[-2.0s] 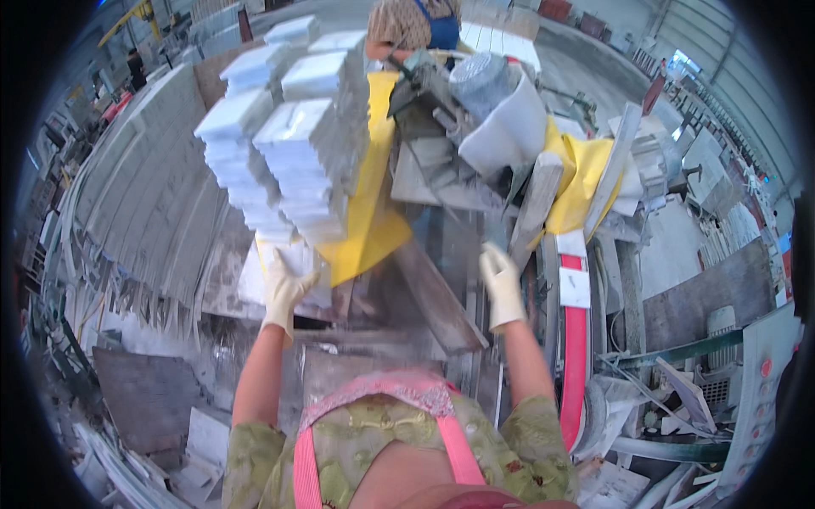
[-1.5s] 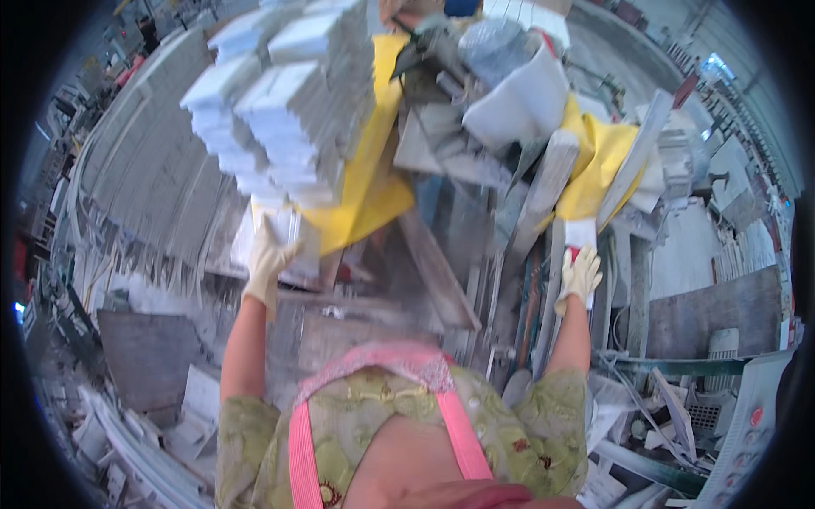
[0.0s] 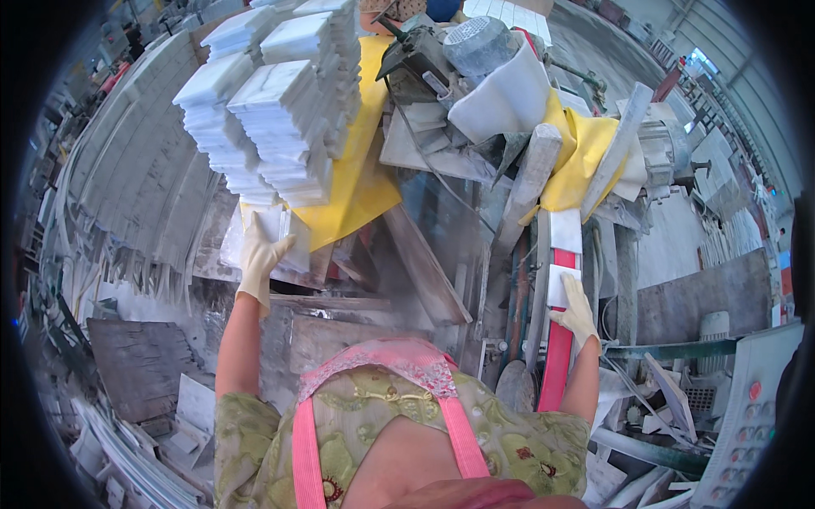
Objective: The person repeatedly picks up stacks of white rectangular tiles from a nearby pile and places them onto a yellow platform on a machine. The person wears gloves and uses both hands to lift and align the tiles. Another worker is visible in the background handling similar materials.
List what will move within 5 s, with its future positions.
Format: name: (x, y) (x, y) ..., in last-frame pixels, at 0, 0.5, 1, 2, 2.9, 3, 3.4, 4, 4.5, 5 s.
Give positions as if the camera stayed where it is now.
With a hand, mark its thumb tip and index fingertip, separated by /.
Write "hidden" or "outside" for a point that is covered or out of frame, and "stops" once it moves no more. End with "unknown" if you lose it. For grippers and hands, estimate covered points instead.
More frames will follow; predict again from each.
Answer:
stack of white marble tiles: (271, 225) (274, 223) (284, 226) (291, 235) (290, 229) (288, 227) (280, 227) (284, 232) (276, 235) (289, 228)
white square marble tile: (563, 288) (573, 272) (329, 233) (290, 241) hidden hidden hidden hidden hidden hidden
left hand: (290, 239)/(253, 212) (295, 236)/(255, 211) (305, 235)/(264, 209) (303, 231)/(265, 215) (298, 248)/(264, 202) (298, 250)/(266, 203) (292, 250)/(268, 197) (263, 249)/(248, 249) (282, 245)/(233, 222) (288, 248)/(270, 223)
right hand: (556, 307)/(565, 270) (562, 278)/(572, 272) (344, 229)/(343, 221) (305, 272)/(317, 239) (318, 246)/(322, 239) (315, 234)/(320, 221) (279, 219)/(279, 213) (287, 197)/(288, 194) (291, 203)/(289, 202) (288, 211)/(285, 210)

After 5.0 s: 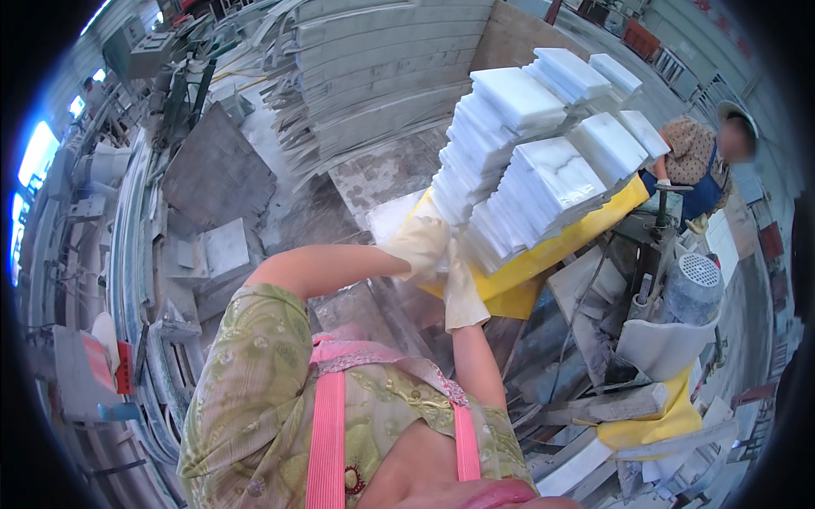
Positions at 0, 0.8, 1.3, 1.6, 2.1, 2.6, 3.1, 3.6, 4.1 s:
stack of white marble tiles: (442, 253) (447, 255) (359, 168) (289, 129) (286, 111) (356, 56) (391, 5) (409, 0) outside
left hand: (426, 269)/(434, 235) (432, 279)/(441, 234) (357, 177)/(357, 152) (291, 132)/(286, 111) (287, 114)/(284, 97) (345, 65)/(357, 43) (373, 12)/outside (396, 1)/outside outside
right hand: (455, 242)/(451, 233) (464, 242)/(470, 239) (391, 177)/(402, 169) (384, 139)/(378, 143) (404, 119)/(391, 134) (345, 78)/(347, 85) (384, 15)/(374, 19) (397, 5)/(385, 8) (411, 4)/(433, 9)

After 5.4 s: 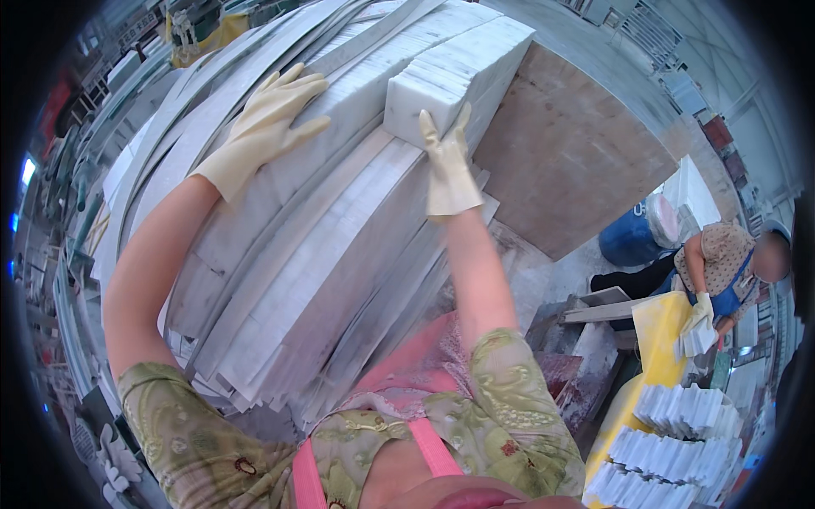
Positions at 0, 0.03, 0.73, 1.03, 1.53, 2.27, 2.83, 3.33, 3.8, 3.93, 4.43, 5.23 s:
right hand: (424, 113)/(464, 107) (430, 115)/(463, 105) (453, 59)/(458, 48) (513, 82)/(482, 70) (463, 118)/(452, 105) (461, 82)/(459, 73) (482, 6)/outside (401, 31)/(398, 22) (536, 97)/(523, 88) (495, 112)/(495, 107) (493, 85)/(492, 80) (479, 106)/(489, 83)

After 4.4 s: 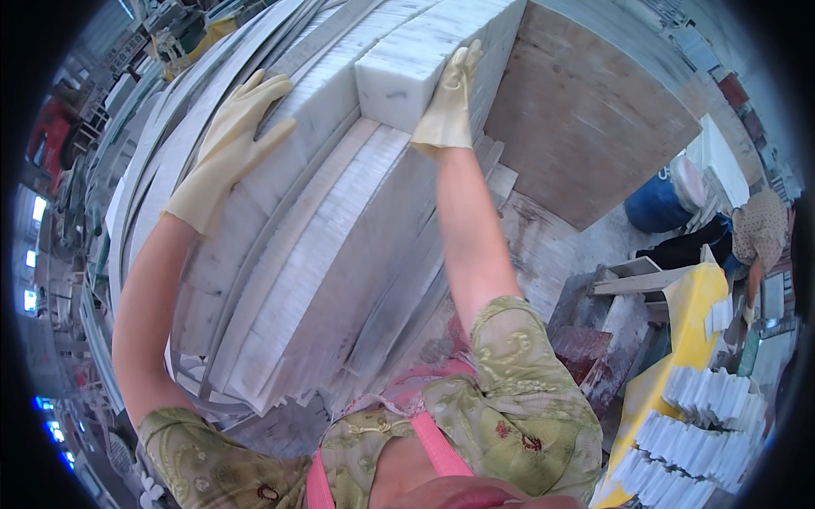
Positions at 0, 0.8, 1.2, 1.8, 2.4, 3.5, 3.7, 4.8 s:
left hand: (286, 126)/(286, 84) (289, 122)/(289, 80) (297, 109)/(308, 74) (451, 143)/(466, 111) (437, 111)/(439, 78) (293, 374)/(278, 337) (291, 375)/(279, 338) (462, 462)/(470, 458)
right hand: (483, 51)/(485, 46) (470, 77)/(478, 49) (519, 391)/(525, 383) (487, 449)/(488, 442) (488, 448)/(488, 440) (503, 38)/(483, 40) (496, 37)/(481, 40) (505, 466)/(513, 453)

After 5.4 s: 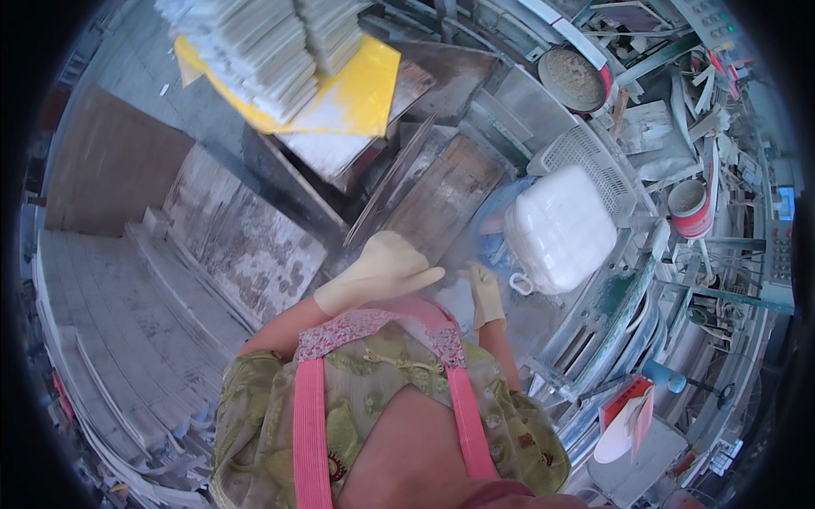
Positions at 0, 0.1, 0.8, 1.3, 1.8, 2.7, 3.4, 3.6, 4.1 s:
white square marble tile: hidden hidden (593, 59) (587, 61) (546, 58) (383, 78) (350, 105) (351, 93) (382, 66)
left hand: (432, 268)/(408, 273) (438, 253)/(412, 257) (466, 68)/(467, 81) (492, 25)/(490, 35) (511, 20)/(507, 31) (400, 59)/(387, 73) (359, 105)/(345, 115) (341, 101)/(330, 103) (366, 74)/(354, 77)
right hand: (471, 267)/(465, 263) (473, 257)/(468, 251) (575, 110)/(587, 105) (581, 81)/(591, 53) (538, 33)/(540, 6) (406, 103)/(348, 60) (393, 104)/(329, 77) (385, 55)/(338, 49) (377, 35)/(361, 35)

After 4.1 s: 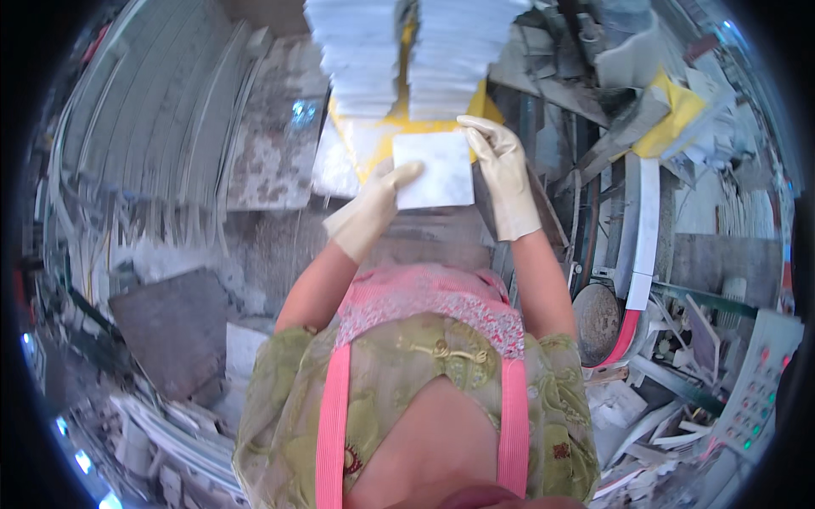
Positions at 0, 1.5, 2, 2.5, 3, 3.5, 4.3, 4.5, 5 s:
white square marble tile: (433, 169) (360, 134) (366, 138) (399, 140) (403, 143) (386, 162) (346, 140) (342, 143) (381, 143)
white square marble tile: (639, 293) (636, 298) (641, 280) (642, 267) (485, 157) (416, 168) (353, 142) (349, 145) (390, 146)
white square marble tile: hidden hidden hidden hidden (648, 247) (648, 247) (638, 243) (640, 240) (645, 217)
left hand: (415, 160)/(420, 147) (364, 123)/(355, 115) (369, 127)/(358, 118) (409, 143)/(385, 137) (413, 134)/(389, 144) (400, 123)/(379, 116) (346, 131)/(325, 114) (342, 131)/(324, 115) (387, 140)/(359, 116)
right hand: (470, 138)/(464, 122) (613, 307)/(634, 288) (623, 283)/(642, 265) (632, 273)/(646, 263) (502, 157)/(488, 159) (407, 180)/(417, 152) (627, 249)/(647, 234) (634, 239)/(650, 223) (638, 223)/(646, 204)

